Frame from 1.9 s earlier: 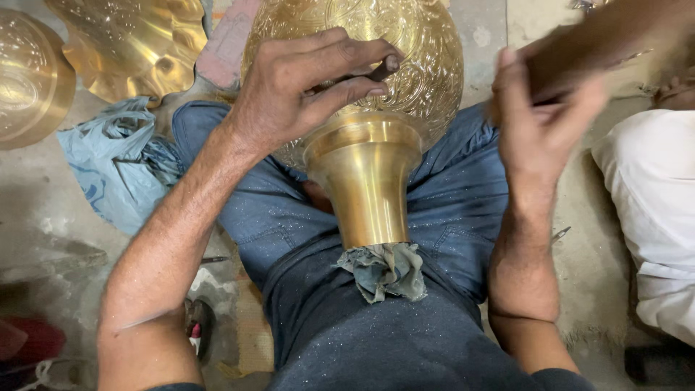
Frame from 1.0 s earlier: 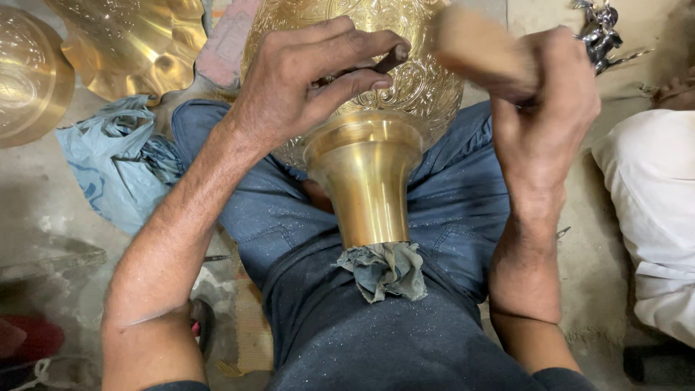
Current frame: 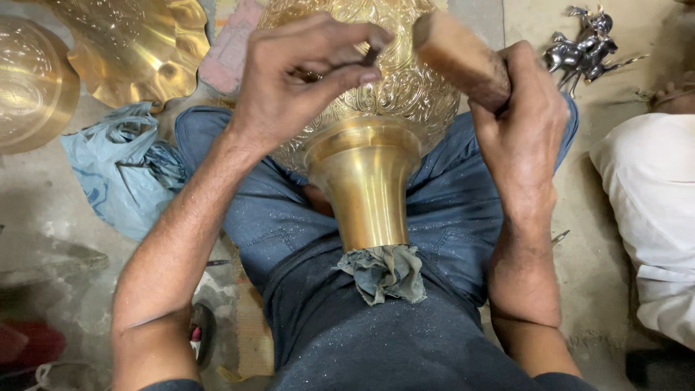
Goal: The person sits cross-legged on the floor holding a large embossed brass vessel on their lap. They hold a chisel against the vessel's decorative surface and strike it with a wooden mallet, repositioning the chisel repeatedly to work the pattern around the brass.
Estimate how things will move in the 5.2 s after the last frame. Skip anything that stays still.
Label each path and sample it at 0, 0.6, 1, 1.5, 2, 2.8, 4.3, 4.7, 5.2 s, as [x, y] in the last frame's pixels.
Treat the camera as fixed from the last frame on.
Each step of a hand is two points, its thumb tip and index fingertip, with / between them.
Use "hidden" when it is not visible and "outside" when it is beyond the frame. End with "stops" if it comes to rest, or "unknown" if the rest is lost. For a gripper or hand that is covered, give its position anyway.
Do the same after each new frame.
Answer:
small metal chisel: [370, 56] [381, 68] [381, 62] [382, 61] [381, 59] [383, 56] [384, 54] stops
wooden mallet stick: [467, 62] [478, 43] [497, 42] [598, 52] [578, 46] [606, 56] [590, 52] [560, 51] [536, 50]
left hand: [371, 78]/[376, 37] [376, 88]/[382, 45] [371, 83]/[379, 43] [377, 80]/[382, 39] [379, 82]/[383, 41] [377, 75]/[384, 36] stops
right hand: [479, 93]/[500, 78] [494, 80]/[516, 46] [499, 65]/[520, 36] [517, 50]/[539, 45] [511, 53]/[548, 39] [540, 47]/[582, 18] [522, 42]/[537, 43] [495, 63]/[527, 41] [490, 73]/[516, 54]

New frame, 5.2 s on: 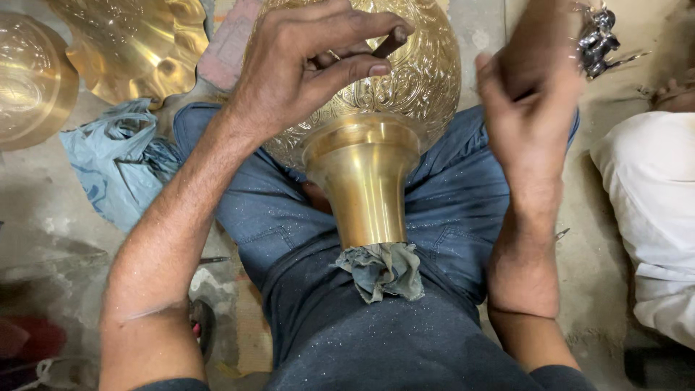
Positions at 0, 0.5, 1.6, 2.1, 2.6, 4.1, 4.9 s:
small metal chisel: [386, 48] [361, 31] [374, 38] [373, 41] [376, 38] [375, 34] [321, 15]
wooden mallet stick: [536, 46] [476, 33] [475, 7] [460, 28] [463, 21] [502, 11] [524, 14]
left hand: [376, 73]/[387, 30] [366, 50]/[368, 4] [373, 61]/[377, 19] [371, 60]/[378, 15] [374, 57]/[379, 12] [372, 58]/[380, 10] outside
right hand: [490, 70]/[516, 50] [480, 82]/[506, 51] [504, 49]/[520, 15] [493, 53]/[522, 31] [485, 43]/[521, 21] [499, 46]/[515, 9] [489, 51]/[516, 13]

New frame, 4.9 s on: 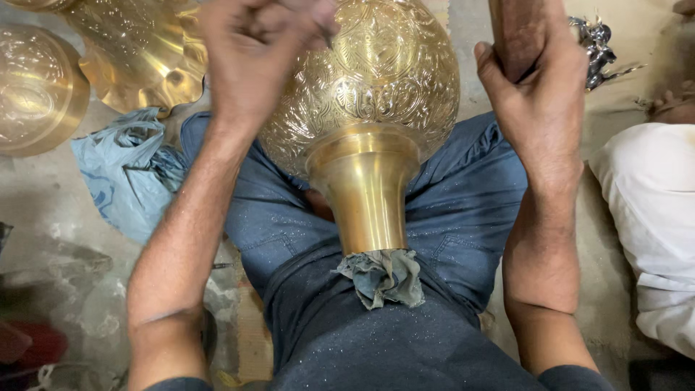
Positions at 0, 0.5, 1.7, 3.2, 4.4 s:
small metal chisel: [326, 33] [366, 45] [359, 22] [359, 20] outside
wooden mallet stick: [518, 33] [495, 16] outside outside outside
left hand: [327, 16]/[322, 16] [369, 69]/[369, 22] [363, 41]/outside [361, 37]/outside [343, 12]/outside
right hand: [485, 66]/[510, 31] [480, 47]/[508, 9] [486, 15]/outside [479, 10]/[505, 2] [452, 9]/outside

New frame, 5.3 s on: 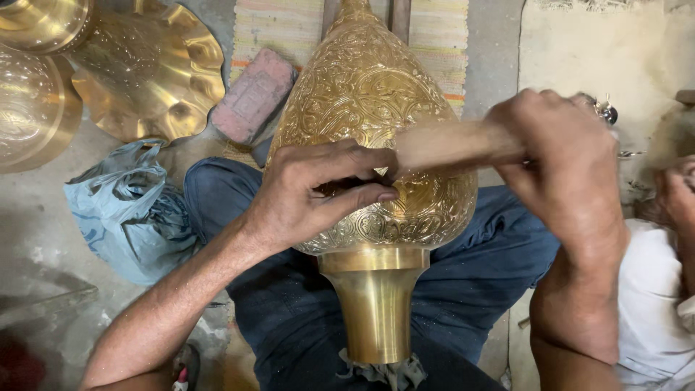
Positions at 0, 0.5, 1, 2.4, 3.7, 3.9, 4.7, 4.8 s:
small metal chisel: [380, 179] [379, 177] [378, 177] [357, 172] [345, 184] [346, 186] stops
wooden mallet stick: [467, 146] [457, 148] [460, 149] [452, 119] [413, 98] [414, 109] [456, 26] [415, 122]
left hand: [383, 198]/[388, 164] [385, 195]/[391, 158] [386, 196]/[395, 160] [369, 187]/[365, 155] [359, 195]/[336, 170] stops
right hand: [492, 142]/[506, 117] [478, 145]/[492, 120] [478, 152]/[494, 122] [476, 135]/[486, 108] [463, 102]/[450, 57] [466, 107]/[447, 54] [457, 100]/[466, 79] [460, 104]/[459, 70]

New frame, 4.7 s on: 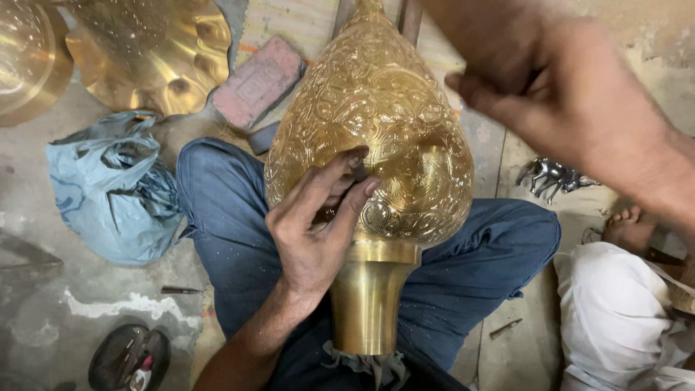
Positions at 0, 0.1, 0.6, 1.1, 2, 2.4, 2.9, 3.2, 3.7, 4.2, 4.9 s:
small metal chisel: [357, 175] [358, 178] [359, 176] [362, 182] [368, 177] [369, 176] [370, 176] [370, 177] [333, 176] [367, 177] [371, 183]
wooden mallet stick: [483, 33] [431, 120] [437, 112] [460, 71] [473, 90] [495, 71] [466, 109] [506, 56] [456, 120] [458, 144] [469, 148]
left hand: [369, 186]/[352, 155] [369, 186]/[351, 155] [370, 187]/[351, 151] [370, 190]/[359, 157] [372, 195]/[365, 159] [373, 195]/[367, 158] [372, 195]/[365, 158] [374, 194]/[371, 156] [341, 184]/[332, 161] [368, 190]/[371, 160] [378, 194]/[380, 164]
right hand: [475, 103]/[486, 84] [477, 107]/[481, 74] [489, 120]/[491, 71] [473, 118]/[489, 79] [486, 125]/[487, 82] [492, 104]/[497, 75] [499, 111]/[499, 79] [480, 116]/[496, 83] [491, 135]/[498, 105] [481, 166]/[492, 142] [496, 186]/[527, 160]

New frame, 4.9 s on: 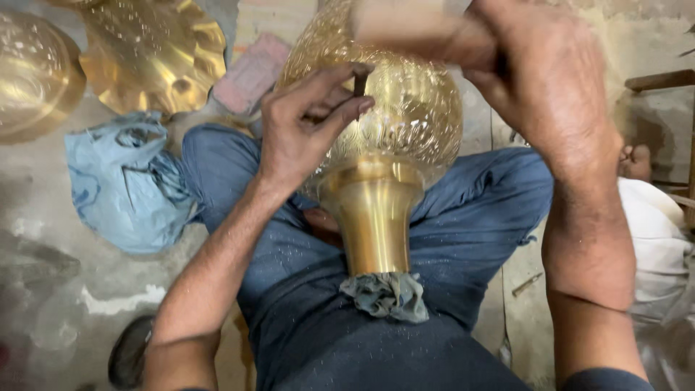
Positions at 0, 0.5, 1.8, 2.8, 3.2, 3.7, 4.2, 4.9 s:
small metal chisel: [358, 91] [360, 95] [361, 94] [363, 91] [359, 92] [339, 88] [314, 144] hidden
wooden mallet stick: [437, 30] [432, 57] [437, 57] [435, 50] [432, 62] [448, 53] [426, 96] [384, 135]
left hand: [367, 103]/[363, 69] [366, 104]/[362, 70] [366, 104]/[363, 69] [369, 105]/[368, 68] [362, 98]/[361, 64] [347, 100]/[338, 64] [328, 146]/[306, 127] [344, 161]/[325, 154]
right hand: [468, 67]/[485, 23] [476, 75]/[485, 34] [476, 72]/[489, 55] [480, 86]/[481, 39] [470, 85]/[480, 45] [476, 89]/[484, 48] [462, 115]/[468, 91] [431, 109]/[420, 85]

